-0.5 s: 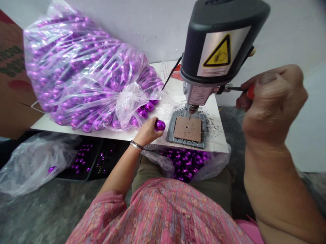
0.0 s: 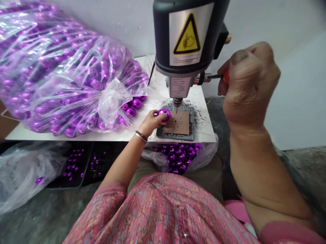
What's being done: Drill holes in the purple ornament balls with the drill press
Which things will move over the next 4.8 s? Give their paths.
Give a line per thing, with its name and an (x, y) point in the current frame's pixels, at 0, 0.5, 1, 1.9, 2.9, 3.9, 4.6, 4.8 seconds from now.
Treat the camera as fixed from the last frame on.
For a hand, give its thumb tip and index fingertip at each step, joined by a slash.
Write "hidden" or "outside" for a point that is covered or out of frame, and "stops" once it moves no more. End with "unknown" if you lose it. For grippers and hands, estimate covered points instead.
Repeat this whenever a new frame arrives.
shiny purple ornament ball: (164, 115) (170, 116) (176, 118) (177, 118) (177, 117) hidden hidden hidden
drill press lever with red knob: (224, 77) (224, 76) (224, 76) (212, 90) hidden (224, 81) (223, 83) (222, 84)
left hand: (167, 114)/(163, 112) (173, 121)/(169, 111) (179, 124)/(176, 110) (180, 125)/(178, 111) (180, 124)/(177, 112) (137, 115)/(133, 109) (165, 128)/(163, 113) (161, 123)/(161, 114)
right hand: (241, 47)/(229, 72) (236, 49)/(234, 69) (244, 47)/(238, 69) (217, 87)/(216, 103) unknown

